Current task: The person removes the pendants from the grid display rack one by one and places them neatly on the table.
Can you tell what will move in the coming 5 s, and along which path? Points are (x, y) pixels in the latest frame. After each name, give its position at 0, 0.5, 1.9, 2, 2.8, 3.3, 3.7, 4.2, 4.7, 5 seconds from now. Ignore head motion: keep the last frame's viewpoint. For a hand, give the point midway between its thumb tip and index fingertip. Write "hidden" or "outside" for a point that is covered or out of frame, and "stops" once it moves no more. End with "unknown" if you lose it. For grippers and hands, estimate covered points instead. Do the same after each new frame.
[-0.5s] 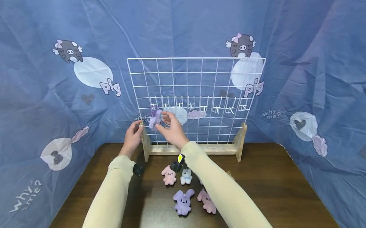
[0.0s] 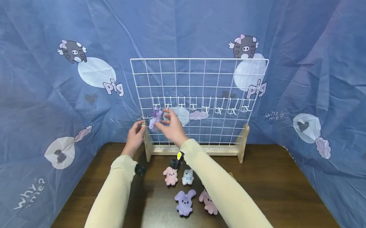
purple plush bunny pendant: (156, 119) (158, 117) (152, 129) (151, 131) (157, 152) (159, 167) (159, 179) (161, 192) (161, 203) (161, 206)
right hand: (159, 116) (155, 115) (152, 119) (152, 120) (157, 140) (159, 155) (160, 167) (161, 179) (161, 188) (162, 191)

